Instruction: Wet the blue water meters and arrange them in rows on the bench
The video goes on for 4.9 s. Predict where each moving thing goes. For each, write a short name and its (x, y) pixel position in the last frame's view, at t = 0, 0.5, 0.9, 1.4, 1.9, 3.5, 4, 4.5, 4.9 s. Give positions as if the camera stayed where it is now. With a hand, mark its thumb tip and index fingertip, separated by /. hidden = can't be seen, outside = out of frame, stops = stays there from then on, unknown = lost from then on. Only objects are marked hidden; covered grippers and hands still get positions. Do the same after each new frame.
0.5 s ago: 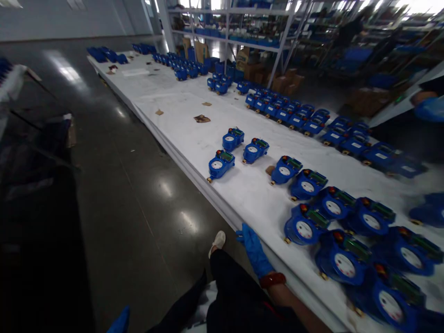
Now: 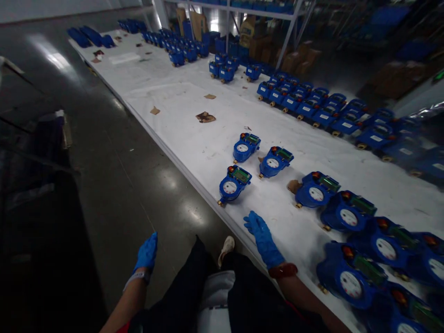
right hand: (251, 218)/(249, 214) (261, 227)/(253, 235) (248, 239)/(254, 244) (243, 241)/(254, 251) (241, 227)/(252, 239) unknown

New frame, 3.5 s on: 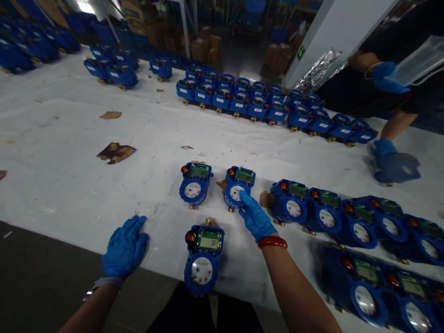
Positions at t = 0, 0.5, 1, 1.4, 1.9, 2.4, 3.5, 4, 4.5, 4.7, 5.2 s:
left hand: (143, 233)/(140, 219) (143, 234)/(141, 220) (143, 234)/(142, 220) (143, 234)/(143, 221) (144, 234)/(143, 221) (145, 234)/(145, 220) (147, 233)/(148, 219) (148, 233)/(149, 219) (149, 234)/(151, 219) (149, 234)/(151, 219) (149, 236)/(155, 222)

